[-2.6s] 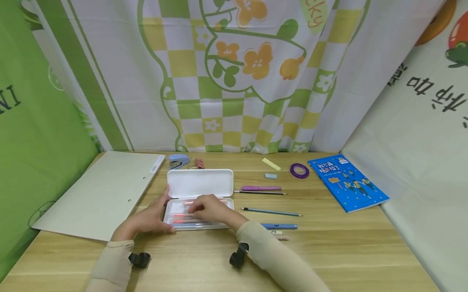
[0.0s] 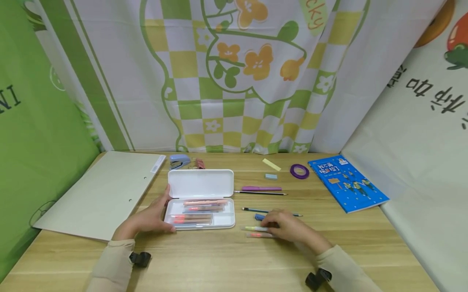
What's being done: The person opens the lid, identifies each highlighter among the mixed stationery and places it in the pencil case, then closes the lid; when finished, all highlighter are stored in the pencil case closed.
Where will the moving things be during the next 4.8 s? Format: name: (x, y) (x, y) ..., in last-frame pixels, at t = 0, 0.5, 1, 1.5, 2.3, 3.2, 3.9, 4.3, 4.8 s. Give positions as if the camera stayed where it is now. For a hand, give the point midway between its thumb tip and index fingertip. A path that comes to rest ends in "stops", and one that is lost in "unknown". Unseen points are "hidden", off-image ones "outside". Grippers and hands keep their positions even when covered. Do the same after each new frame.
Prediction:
yellow highlighter: (263, 229) (260, 222) (233, 204) (204, 205) stops
orange highlighter: (266, 235) (266, 235) (266, 235) (266, 235) (266, 235) (266, 235) (265, 236) (240, 223) (194, 217)
right hand: (266, 227) (263, 221) (238, 204) (212, 203) (219, 200) (263, 227) (264, 233) (241, 222) (198, 216)

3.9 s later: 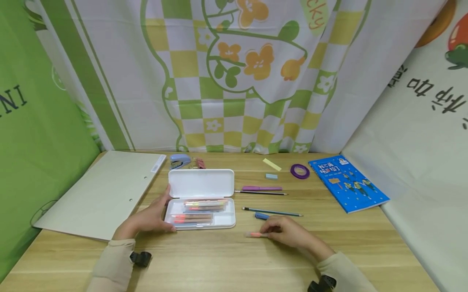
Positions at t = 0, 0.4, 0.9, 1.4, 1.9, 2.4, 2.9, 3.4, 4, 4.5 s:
orange highlighter: (266, 235) (241, 223) (195, 216) (192, 218) (193, 220) (193, 220) (193, 220) (193, 220) hidden hidden
right hand: (265, 233) (241, 222) (199, 215) (191, 219) (206, 207) (238, 187) (241, 179) (236, 178) (228, 207) (227, 210)

